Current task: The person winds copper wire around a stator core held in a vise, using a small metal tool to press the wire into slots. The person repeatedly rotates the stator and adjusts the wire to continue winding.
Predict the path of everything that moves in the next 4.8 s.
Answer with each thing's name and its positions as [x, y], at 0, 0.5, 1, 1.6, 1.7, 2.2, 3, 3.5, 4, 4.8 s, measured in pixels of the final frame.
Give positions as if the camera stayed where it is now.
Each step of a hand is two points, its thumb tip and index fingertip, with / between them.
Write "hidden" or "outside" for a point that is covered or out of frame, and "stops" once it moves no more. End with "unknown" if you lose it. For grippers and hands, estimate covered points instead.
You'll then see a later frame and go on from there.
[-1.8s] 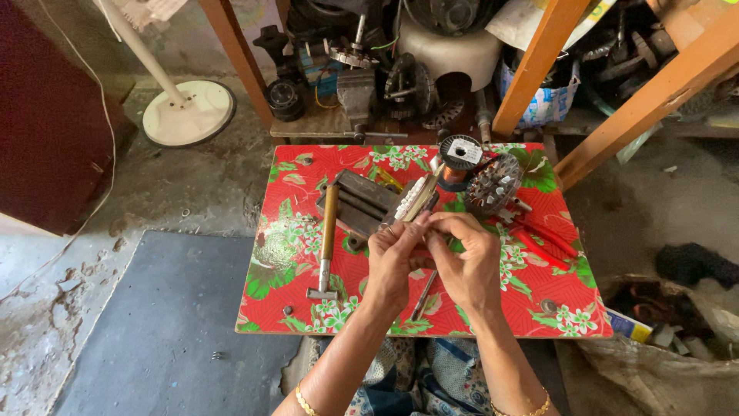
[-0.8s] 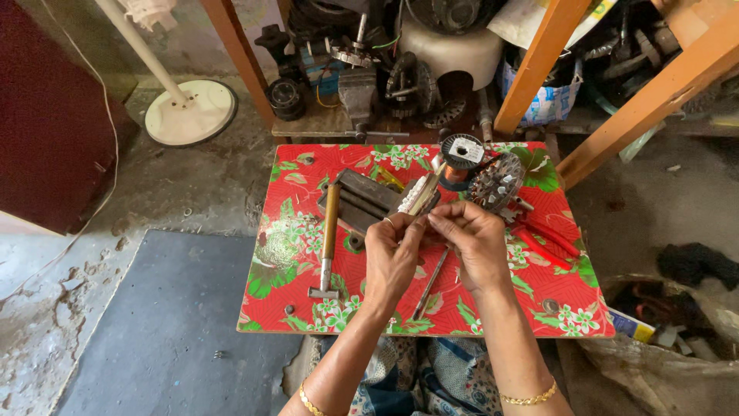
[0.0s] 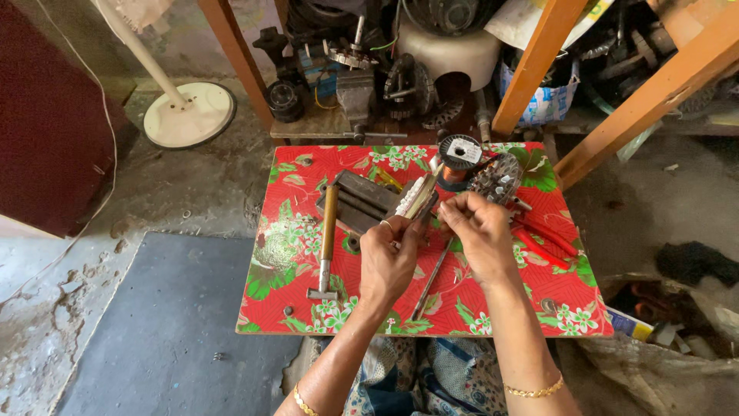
round metal stator core with white-lined slots: [417, 198] [417, 198] [418, 195] [416, 197] [411, 195] [404, 190] [407, 193] [401, 189] stops
thin copper wire strand: [432, 216] [394, 220] [422, 226] [443, 211] [440, 206] [424, 182] [423, 195] [430, 196] [427, 205] [408, 227]
left hand: [416, 225]/[418, 234] [439, 241]/[433, 235] [415, 203]/[411, 198] [431, 209]/[400, 176] [419, 207]/[400, 189] [408, 197]/[398, 194] [409, 202]/[398, 181] [411, 200]/[393, 179] [372, 193]/[380, 176] [393, 199]/[375, 187]
right hand: [442, 206]/[440, 212] [391, 225]/[408, 217] [427, 231]/[426, 231] [453, 203]/[448, 204] [454, 184]/[451, 179] [425, 181]/[419, 184] [425, 197]/[426, 190] [433, 202]/[430, 199] [430, 208]/[431, 206] [411, 229]/[411, 230]

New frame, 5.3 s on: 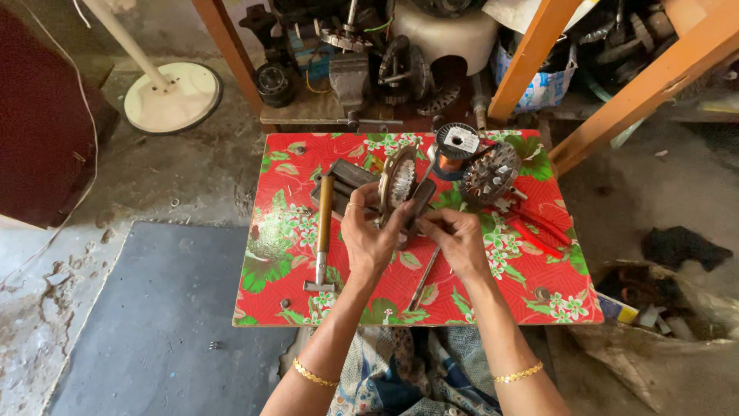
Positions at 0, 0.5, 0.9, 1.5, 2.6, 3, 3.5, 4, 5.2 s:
thin copper wire strand: [417, 220] [408, 213] [407, 195] [396, 189] [396, 190] [399, 188] [403, 188] [412, 189] [415, 188]
left hand: [407, 207]/[380, 189] [402, 207]/[383, 196] [398, 208]/[384, 198] [396, 210]/[383, 198] [383, 196]/[386, 184] [383, 195]/[390, 172] [385, 193]/[392, 171] [383, 187]/[387, 173] [383, 186]/[389, 182]
right hand: [420, 226]/[417, 223] [415, 216]/[412, 218] [413, 197]/[414, 196] [400, 190]/[403, 186] [397, 190]/[403, 185] [400, 185]/[407, 181] [401, 186]/[406, 183] [418, 190]/[421, 185] [420, 185]/[423, 185]

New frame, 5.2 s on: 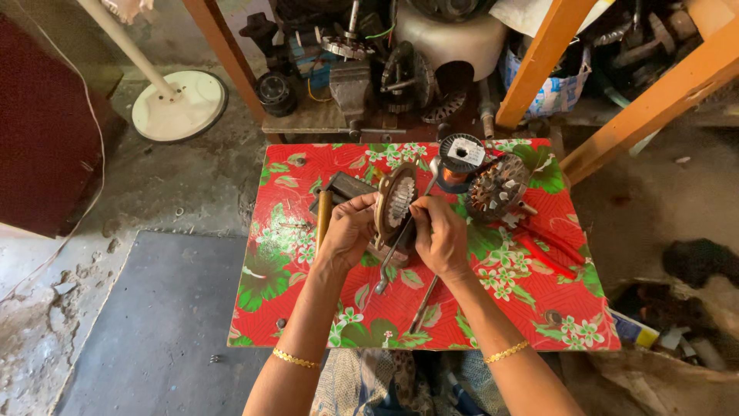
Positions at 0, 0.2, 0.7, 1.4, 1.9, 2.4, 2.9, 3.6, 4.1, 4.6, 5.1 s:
thin copper wire strand: [410, 206] [412, 206] [414, 203] [417, 201] [420, 199] [426, 205] [442, 226] [438, 232] [454, 252] [453, 240] [417, 222]
left hand: [377, 202]/[384, 199] [379, 203]/[386, 199] [380, 203]/[385, 199] [380, 200]/[386, 200] [378, 197]/[381, 199] [381, 197]/[380, 200] [386, 205]/[384, 202] [385, 204]/[387, 202] [441, 288]/[452, 261] [439, 255]/[441, 248] [415, 248]/[421, 237]
right hand: [415, 204]/[417, 204] [415, 206]/[418, 205] [418, 203]/[420, 204] [419, 204]/[425, 209] [422, 198]/[429, 202] [429, 208]/[435, 215] [445, 227]/[447, 232] [442, 242]/[442, 241] [452, 262]/[448, 253] [464, 245]/[454, 231] [422, 227]/[418, 216]

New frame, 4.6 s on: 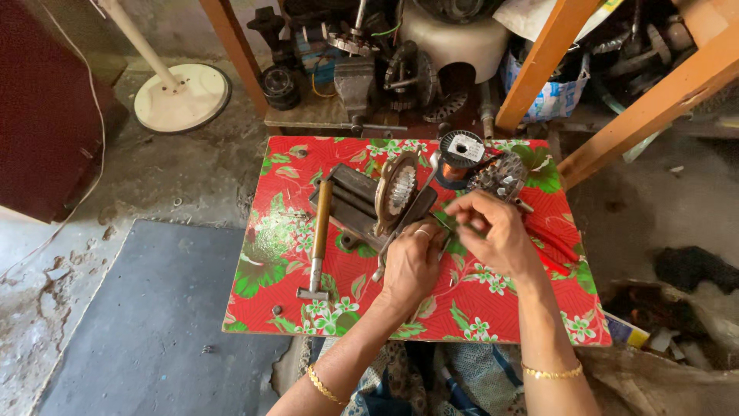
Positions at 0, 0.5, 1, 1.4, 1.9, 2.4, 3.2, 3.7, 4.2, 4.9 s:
thin copper wire strand: [450, 223] [416, 204] [408, 204] [403, 207] [404, 206] [403, 202] [404, 192] [407, 201] stops
left hand: [436, 238]/[438, 231] [414, 227]/[420, 216] [371, 226]/[360, 210] [379, 193]/[384, 180] [384, 196]/[405, 180] [377, 191]/[394, 180] [385, 193]/[395, 178] [376, 180]/[376, 181] stops
right hand: [461, 228]/[452, 214] [420, 210]/[417, 200] [410, 207]/[411, 206] [407, 211]/[408, 211] [410, 209]/[413, 212] [409, 204]/[408, 207] [405, 191]/[406, 205] [410, 200]/[412, 206] [412, 205]/[412, 206] [412, 208]/[411, 205]

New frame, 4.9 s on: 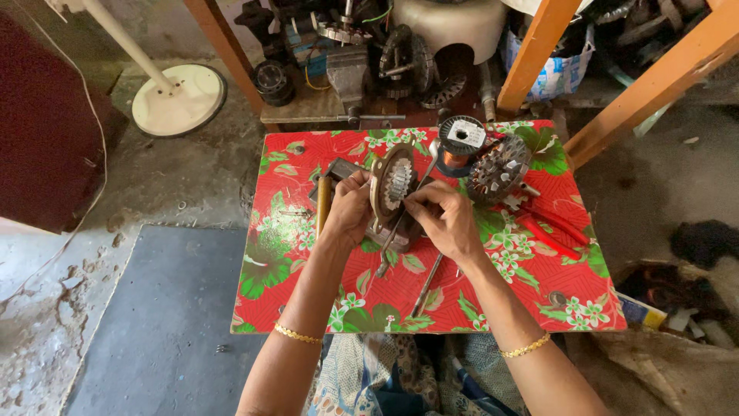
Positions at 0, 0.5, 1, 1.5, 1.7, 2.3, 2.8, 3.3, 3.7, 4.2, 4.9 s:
thin copper wire strand: [403, 201] [406, 200] [407, 199] [406, 200] [412, 195] [427, 190] [439, 184] [423, 180] [413, 182] [413, 184] [411, 189]
left hand: [378, 178]/[377, 180] [380, 177]/[382, 177] [369, 165]/[374, 170] [386, 172]/[387, 174] [393, 182]/[392, 176] [389, 178]/[390, 177] [393, 177]/[396, 174] [388, 182]/[387, 183] [387, 178]/[387, 185] [389, 181]/[387, 182] [387, 185]/[386, 184]
right hand: [410, 205]/[409, 202] [414, 205]/[410, 197] [412, 204]/[411, 200] [412, 205]/[410, 200] [418, 198]/[417, 199] [431, 192]/[430, 197] [444, 188]/[444, 194] [423, 190]/[431, 173] [410, 189]/[421, 174] [412, 186]/[421, 170] [415, 191]/[423, 179]

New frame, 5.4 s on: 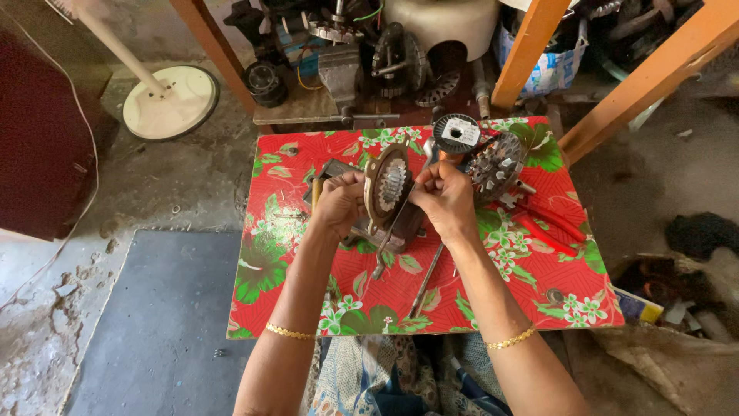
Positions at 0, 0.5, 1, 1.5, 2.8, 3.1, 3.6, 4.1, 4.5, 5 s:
left hand: [373, 181]/[369, 179] [379, 184]/[378, 184] [381, 186]/[380, 181] [381, 183]/[380, 179] [383, 187]/[380, 183] [382, 180]/[381, 181] [385, 192]/[389, 189] [379, 190]/[387, 192] [378, 189]/[385, 191] [384, 192]/[389, 190]

